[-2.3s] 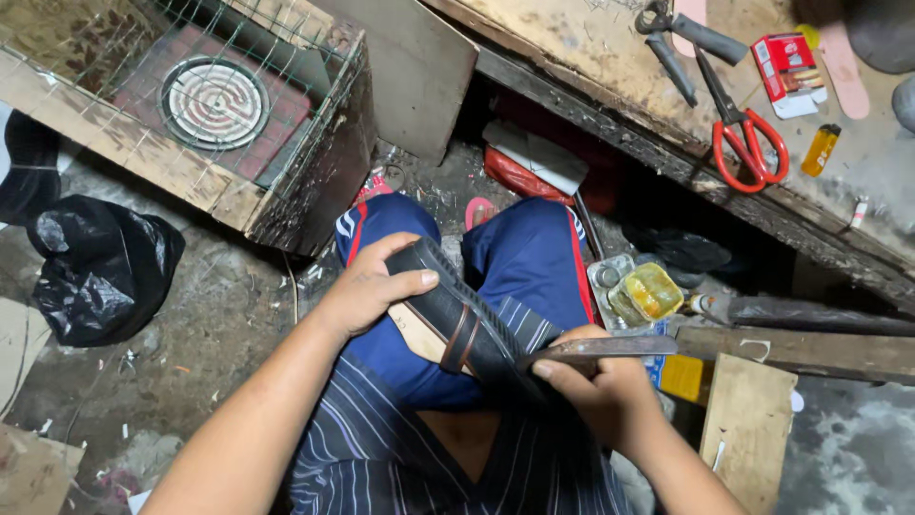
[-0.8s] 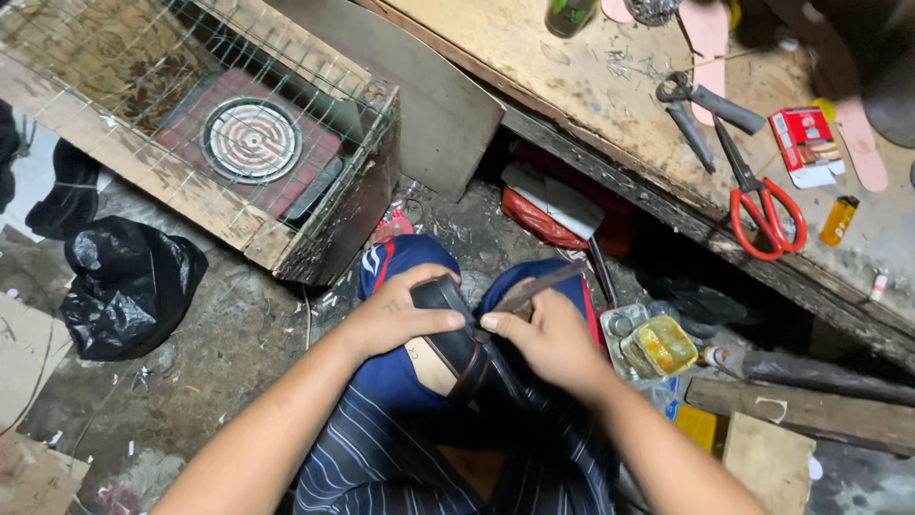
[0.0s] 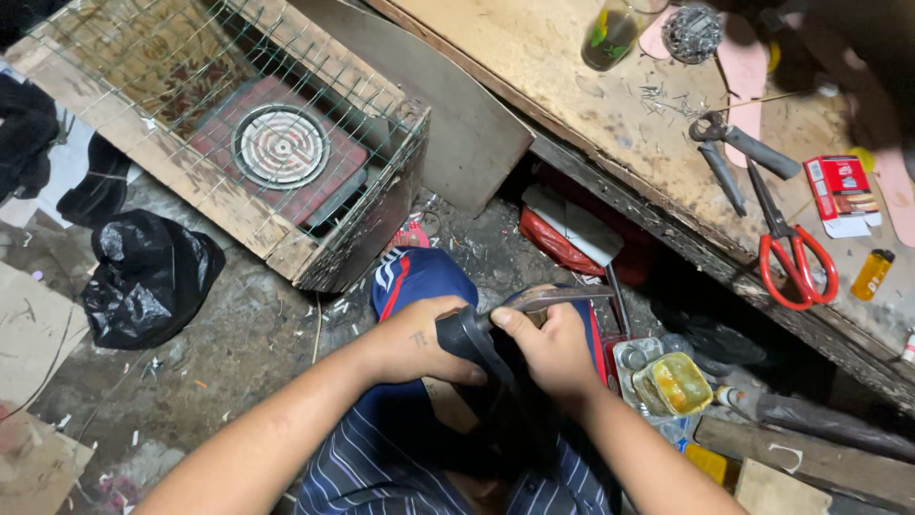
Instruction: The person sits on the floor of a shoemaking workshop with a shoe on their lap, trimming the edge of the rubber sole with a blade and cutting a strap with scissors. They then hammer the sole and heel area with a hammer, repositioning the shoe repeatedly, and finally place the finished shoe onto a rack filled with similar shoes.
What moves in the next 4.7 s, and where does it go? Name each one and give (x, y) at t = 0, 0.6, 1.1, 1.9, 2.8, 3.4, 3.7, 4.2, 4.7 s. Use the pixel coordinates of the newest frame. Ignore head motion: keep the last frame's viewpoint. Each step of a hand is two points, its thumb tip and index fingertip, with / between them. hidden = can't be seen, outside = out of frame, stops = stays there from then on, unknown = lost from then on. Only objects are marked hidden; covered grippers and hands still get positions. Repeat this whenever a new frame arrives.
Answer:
black loafer with brown strap on a last: (489, 375) (464, 383) (447, 446) (410, 314) (421, 310) (434, 297) (439, 288) (432, 269) (415, 350)
cobbler's hammer with wooden handle: (543, 300) (604, 356) (575, 389) (529, 393) (543, 360) (548, 352) (534, 310) (521, 271) (493, 357)
left hand: (475, 381)/(475, 337) (489, 423)/(474, 341) (478, 487)/(445, 421) (424, 350)/(376, 303) (414, 311)/(415, 292) (444, 328)/(413, 291) (452, 324)/(412, 283) (446, 310)/(410, 269) (409, 340)/(410, 279)
right hand: (499, 314)/(510, 314) (558, 358)/(565, 342) (530, 413)/(545, 393) (483, 395)/(504, 388) (500, 372)/(515, 360) (501, 361)/(518, 353) (490, 321)/(506, 317) (482, 286)/(489, 302) (456, 399)/(464, 389)

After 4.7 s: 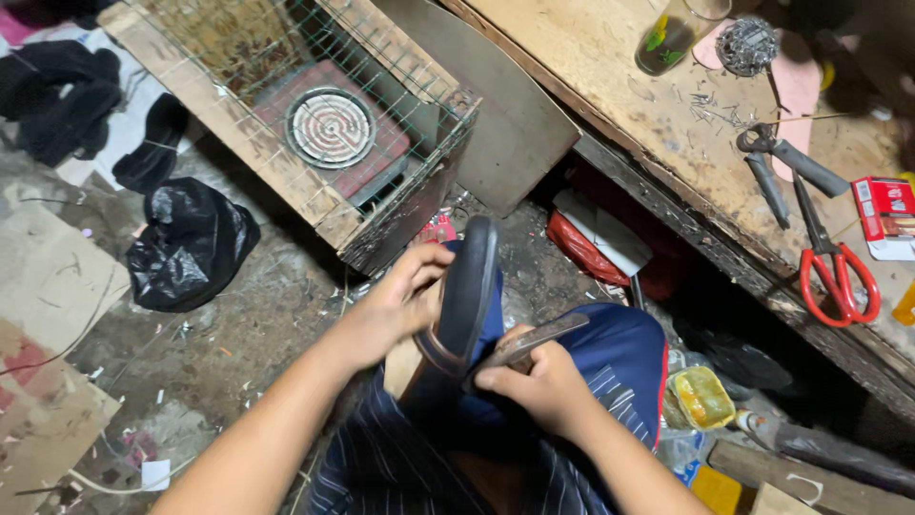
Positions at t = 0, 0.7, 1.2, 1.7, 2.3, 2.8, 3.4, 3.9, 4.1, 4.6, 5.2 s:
black loafer with brown strap on a last: (452, 326) (463, 365) (465, 349) (462, 336) (494, 326) (516, 341) (553, 334) (569, 343) (559, 317) (559, 320) (579, 328)
cobbler's hammer with wooden handle: (526, 345) (559, 366) (549, 348) (535, 264) (605, 294) (703, 389) (792, 414) (732, 404) (725, 378) (724, 383) (633, 430)
left hand: (449, 313)/(452, 257) (487, 292)/(482, 294) (465, 246)/(465, 243) (452, 235)/(460, 236) (533, 345)/(494, 242) (563, 370)/(553, 290) (601, 383)/(592, 318) (571, 394)/(604, 302) (547, 363)/(590, 284) (554, 320)/(598, 283) (603, 368)/(599, 274)
right hand: (485, 383)/(493, 374) (515, 376)/(528, 368) (500, 357)/(522, 344) (490, 284)/(511, 282) (570, 292)/(566, 293) (598, 363)/(629, 348) (699, 387)/(726, 377) (635, 416)/(651, 394) (654, 423)/(665, 399) (674, 445)/(685, 434) (610, 472)/(620, 462)

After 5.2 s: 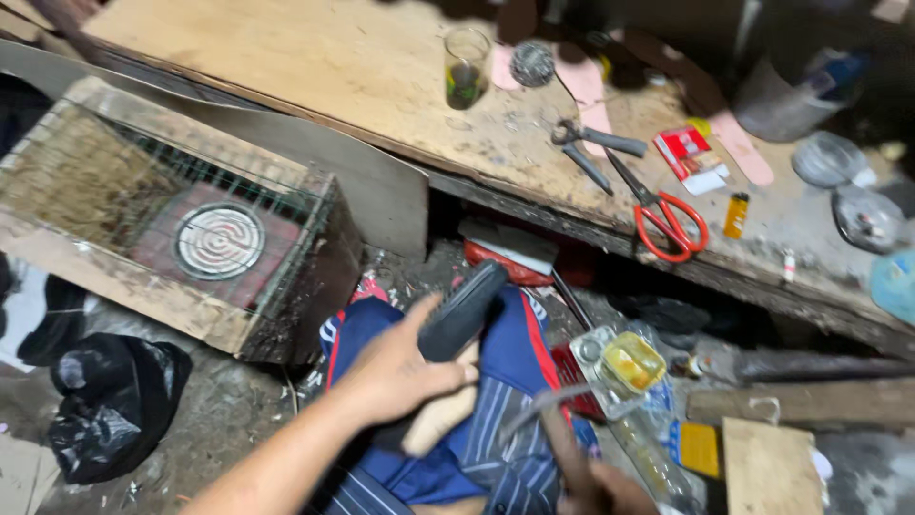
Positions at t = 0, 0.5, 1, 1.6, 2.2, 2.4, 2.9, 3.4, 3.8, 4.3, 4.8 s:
black loafer with brown strap on a last: (440, 351) (456, 405) (462, 355) (393, 336) (382, 340) (381, 348) (379, 414) (326, 439) (374, 406) (365, 394) (348, 370)
cobbler's hammer with wooden handle: (555, 422) (520, 444) (513, 477) (513, 477) (513, 477) (513, 477) (520, 457) (524, 447) (479, 415) (411, 336) (394, 311)
left hand: (467, 379)/(449, 295) (478, 439)/(473, 344) (341, 364)/(415, 319) (361, 318)/(381, 305) (347, 339)/(373, 310) (363, 364)/(378, 322) (314, 362)/(313, 313) (301, 388)/(291, 326) (367, 336)/(371, 320) (356, 329)/(363, 312) (314, 321)/(316, 300)
right hand: (563, 470)/(571, 456) (563, 451)/(575, 368) (589, 369)/(565, 362) (500, 398)/(482, 387) (498, 410)/(477, 346) (489, 429)/(469, 363) (479, 479)/(463, 419) (543, 471)/(559, 422) (491, 417)/(488, 395) (422, 357)/(426, 366) (426, 359)/(423, 333)

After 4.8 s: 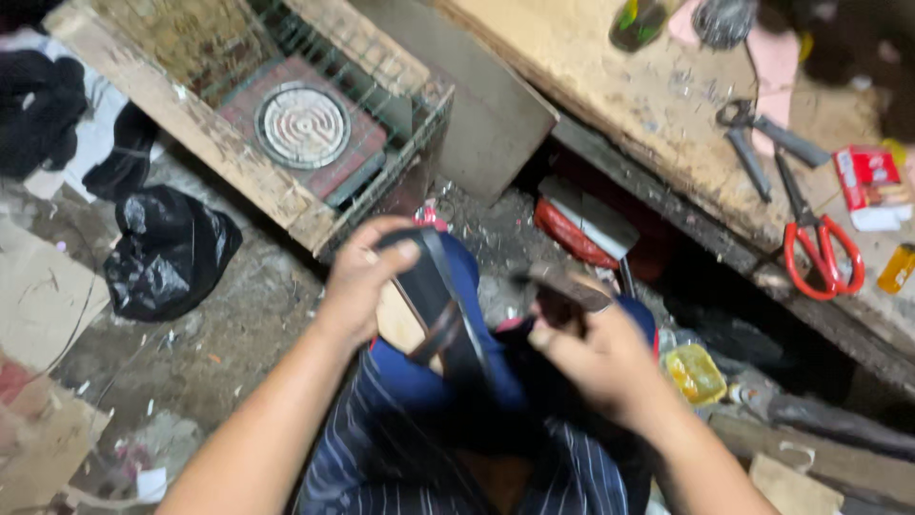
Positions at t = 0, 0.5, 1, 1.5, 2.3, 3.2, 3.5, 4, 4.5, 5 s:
black loafer with brown strap on a last: (436, 318) (438, 339) (444, 340) (472, 342) (471, 343) (392, 316) (395, 328) (386, 332) (392, 331) (378, 323)
cobbler's hammer with wooden handle: (565, 293) (532, 384) (541, 408) (604, 457) (596, 463) (598, 435) (517, 447) (504, 443) (486, 414) (530, 446)
left hand: (415, 255)/(418, 231) (429, 272)/(423, 262) (437, 274)/(435, 265) (460, 280)/(457, 269) (458, 277)/(454, 265) (392, 250)/(388, 219) (401, 263)/(389, 227) (383, 267)/(369, 232) (394, 271)/(376, 231) (349, 254)/(342, 236)
right hand: (535, 338)/(534, 306) (512, 386)/(514, 345) (515, 397)/(510, 352) (564, 435)/(567, 392) (571, 439)/(565, 399) (570, 440)/(585, 397) (480, 416)/(487, 397) (466, 415)/(478, 405) (455, 392)/(464, 381) (502, 433)/(511, 428)

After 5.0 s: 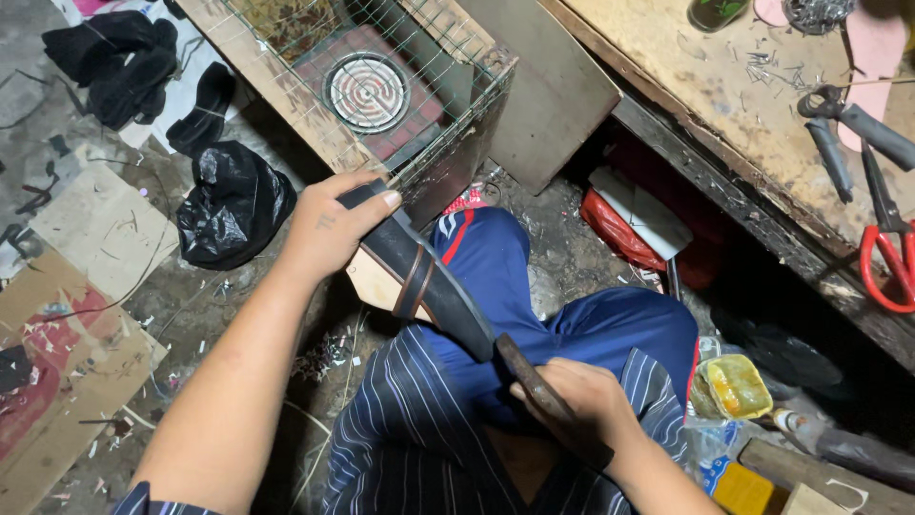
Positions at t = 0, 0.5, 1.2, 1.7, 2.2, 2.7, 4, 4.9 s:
black loafer with brown strap on a last: (412, 275) (424, 275) (386, 307) (396, 302) (425, 297) (438, 322) (444, 314) (445, 314)
cobbler's hammer with wooden handle: (550, 402) (504, 326) (491, 333) (511, 317) (500, 294) (547, 304) (529, 355) (537, 353)
left hand: (393, 201)/(387, 186) (416, 207)/(405, 183) (293, 245)/(300, 232) (266, 242)/(255, 209) (411, 237)/(410, 213) (448, 253)/(451, 240) (455, 228)/(461, 234) (460, 226)/(464, 232)
right hand: (522, 400)/(532, 395) (477, 326)/(484, 318) (475, 347)/(479, 312) (485, 334)/(483, 309) (471, 303)/(482, 287) (517, 308)/(527, 328) (486, 338)/(510, 340) (497, 343)/(515, 341)

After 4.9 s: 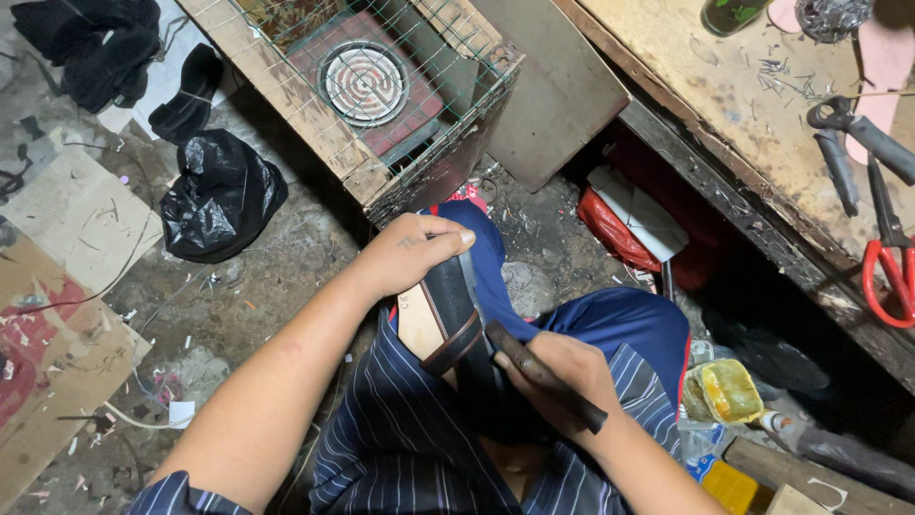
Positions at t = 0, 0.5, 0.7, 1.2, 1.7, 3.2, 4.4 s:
black loafer with brown strap on a last: (448, 332) (449, 326) (450, 327) (447, 323) (451, 321) (494, 350) (486, 367)
cobbler's hammer with wooden handle: (543, 378) (529, 364) (535, 350) (527, 362) (554, 293) (583, 323) (572, 399)
left hand: (465, 242)/(468, 246) (466, 238)/(469, 246) (468, 239)/(471, 248) (461, 226)/(466, 248) (465, 227)/(470, 244) (517, 346)/(515, 269) (508, 341)/(526, 275)
right hand: (503, 366)/(521, 365) (494, 347)/(512, 349) (494, 337)/(514, 344) (485, 339)/(511, 346) (512, 299)/(522, 315) (542, 327)/(550, 283) (527, 369)/(542, 375)

